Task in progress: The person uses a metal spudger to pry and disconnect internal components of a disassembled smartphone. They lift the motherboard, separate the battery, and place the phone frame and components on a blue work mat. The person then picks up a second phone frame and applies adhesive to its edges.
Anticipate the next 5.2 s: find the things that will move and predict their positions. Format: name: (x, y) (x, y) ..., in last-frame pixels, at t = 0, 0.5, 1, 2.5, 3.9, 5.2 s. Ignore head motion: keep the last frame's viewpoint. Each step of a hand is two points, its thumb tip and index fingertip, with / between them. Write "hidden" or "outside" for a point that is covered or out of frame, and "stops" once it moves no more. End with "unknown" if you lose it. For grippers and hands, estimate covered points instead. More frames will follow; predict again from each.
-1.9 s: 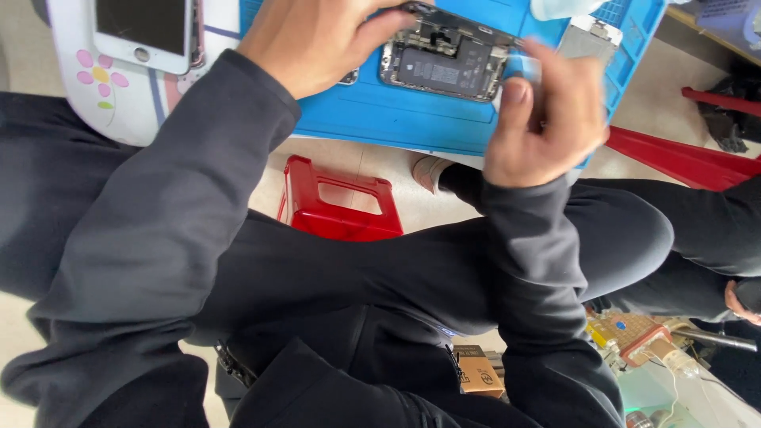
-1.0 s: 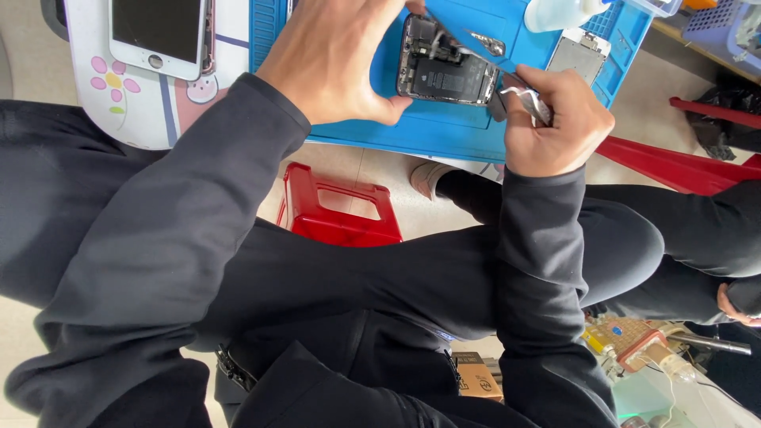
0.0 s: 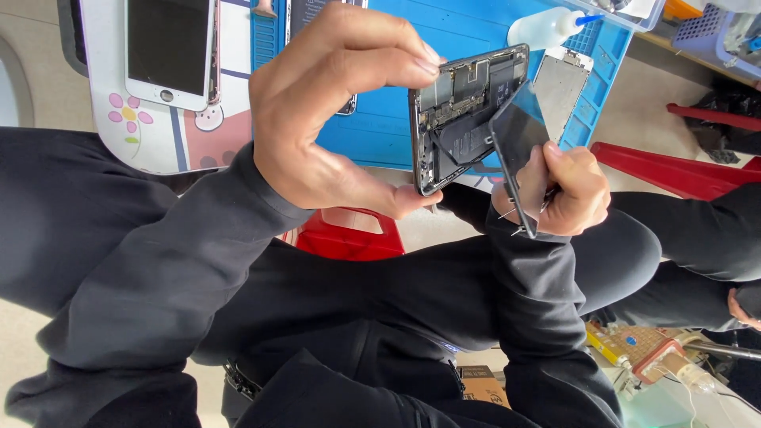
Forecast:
opened black phone body with battery: (466, 117) (464, 121) (464, 115) (435, 84) (422, 90) (422, 90)
black phone screen assembly: (522, 155) (545, 150) (541, 173) (449, 51) (457, 60) (457, 61)
curved metal tweezers: (518, 218) (533, 202) (528, 218) (494, 104) (444, 98) (440, 87)
left hand: (455, 184)/(425, 77) (456, 186)/(426, 86) (455, 181)/(423, 88) (390, 111)/(391, 37) (402, 49)/(413, 42) (403, 51)/(409, 40)
right hand: (547, 149)/(549, 157) (545, 141)/(556, 148) (556, 146)/(558, 155) (505, 81)/(500, 73) (441, 95)/(442, 90) (437, 85)/(435, 77)

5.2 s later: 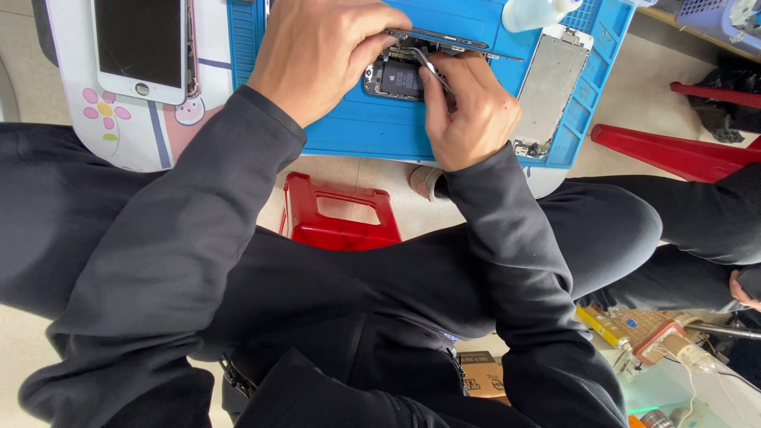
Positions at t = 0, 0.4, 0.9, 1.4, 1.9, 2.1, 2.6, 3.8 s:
black phone screen assembly: (449, 42) (450, 41) (450, 41) (451, 42) (449, 43) (451, 43) hidden (483, 30)
curved metal tweezers: (432, 70) (425, 68) (432, 71) (433, 74) (435, 73) (435, 74) (438, 85) (593, 57)
right hand: (428, 68)/(427, 59) (425, 68)/(425, 60) (431, 70)/(428, 65) (433, 70)/(429, 65) (434, 71)/(432, 64) (432, 71)/(429, 64) (439, 79)/(439, 84) (541, 55)/(539, 86)

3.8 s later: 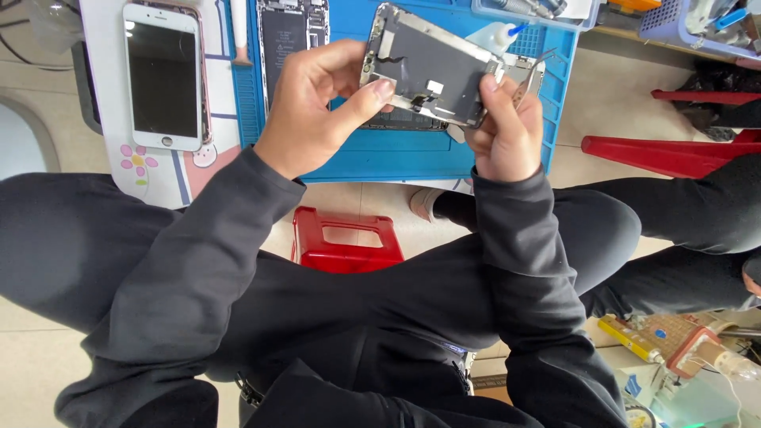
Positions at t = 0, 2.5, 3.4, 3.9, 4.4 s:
opened black phone body with battery: (402, 120) (402, 120) (402, 105) (394, 128) (399, 119)
curved metal tweezers: (530, 78) (477, 125) (458, 107) (474, 148) (483, 152)
left hand: (392, 86)/(398, 80) (286, 1)/outside (375, 138)/(380, 42) (361, 130)/(344, 7) (362, 93)/(425, 91)
right hand: (488, 81)/(492, 106) (466, 105)/(469, 93) (420, 142)/(445, 82) (440, 162)/(428, 172) (442, 147)/(455, 164)

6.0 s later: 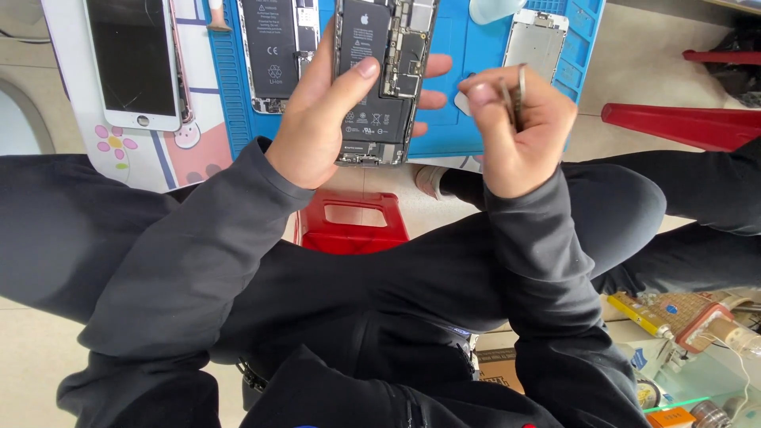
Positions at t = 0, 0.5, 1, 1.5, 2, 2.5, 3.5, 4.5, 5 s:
opened black phone body with battery: (380, 77) (367, 79) (364, 80) (367, 82) (371, 84) (371, 86) (368, 85) (363, 80) (368, 74)
curved metal tweezers: (515, 99) (479, 112) (476, 110) (473, 112) (474, 115) (472, 116) (465, 127) (453, 121) (451, 117)
left hand: (376, 67)/(398, 20) (333, 37)/(404, 25) (331, 38)/(397, 24) (333, 47)/(386, 18) (363, 68)/(383, 17) (364, 74)/(392, 27) (382, 83)/(410, 60) (369, 73)/(395, 46) (364, 83)/(354, 14)
right hand: (481, 88)/(463, 90) (431, 111)/(426, 120) (427, 109)/(424, 119) (424, 114)/(425, 119) (423, 120)/(427, 119) (421, 121)/(425, 123) (416, 133)/(417, 138) (418, 121)/(414, 135) (412, 121)/(409, 129)

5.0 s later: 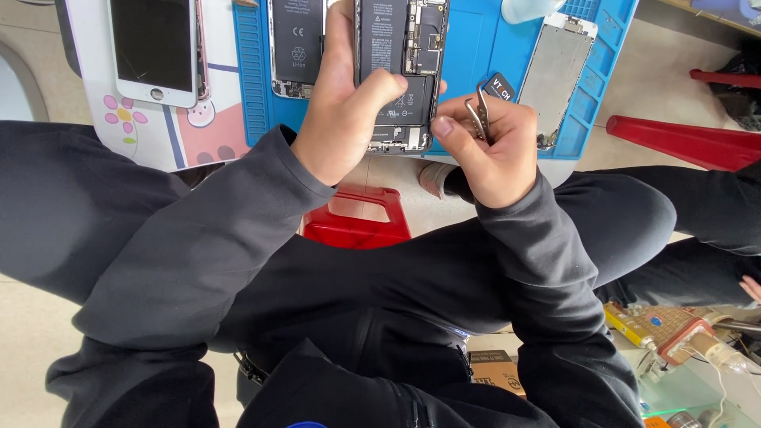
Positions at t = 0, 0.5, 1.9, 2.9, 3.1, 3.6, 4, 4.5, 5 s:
opened black phone body with battery: (400, 65) (399, 71) (411, 57) (428, 29) (444, 27) stops
curved metal tweezers: (479, 117) (483, 118) (486, 97) (484, 52) (494, 57) hidden hidden hidden hidden
left hand: (398, 74)/(394, 2) (382, 54)/(409, 16) (407, 54)/outside (383, 102)/(367, 36) (387, 109)/(371, 43) (398, 108)/(398, 51) (424, 101)/(427, 66) (428, 92)/(428, 59) (360, 95)/(356, 29)
right hand: (439, 118)/(433, 126) (440, 121)/(436, 130) (451, 97)/(447, 110) (473, 70)/(499, 94) (485, 72)/(510, 98) (651, 27)/(607, 13) unknown

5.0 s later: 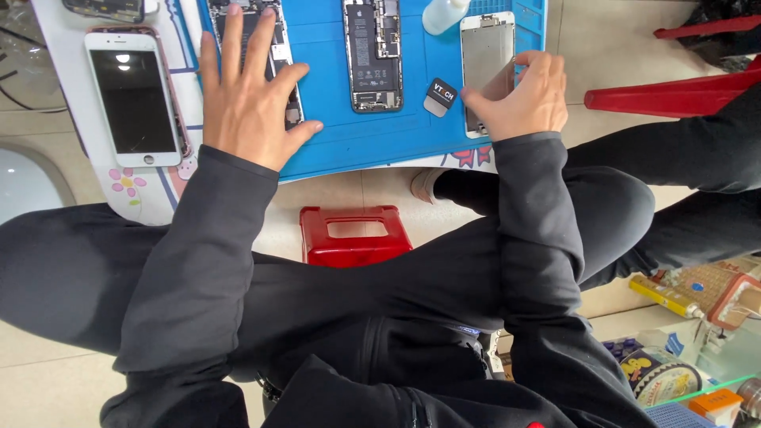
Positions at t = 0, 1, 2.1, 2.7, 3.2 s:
white phone screen assembly with metal backplate: (489, 71) (331, 131) (372, 139) (383, 137) (385, 138)
small black and silver pry card: (440, 96) (436, 100) (467, 78) stops
left hand: (320, 127)/(302, 75) (331, 127)/(329, 105) (371, 143)/(375, 136) stops
right hand: (466, 90)/(520, 66) (435, 89)/(452, 70) outside (491, 40)/(486, 40) (441, 137)/(435, 130)

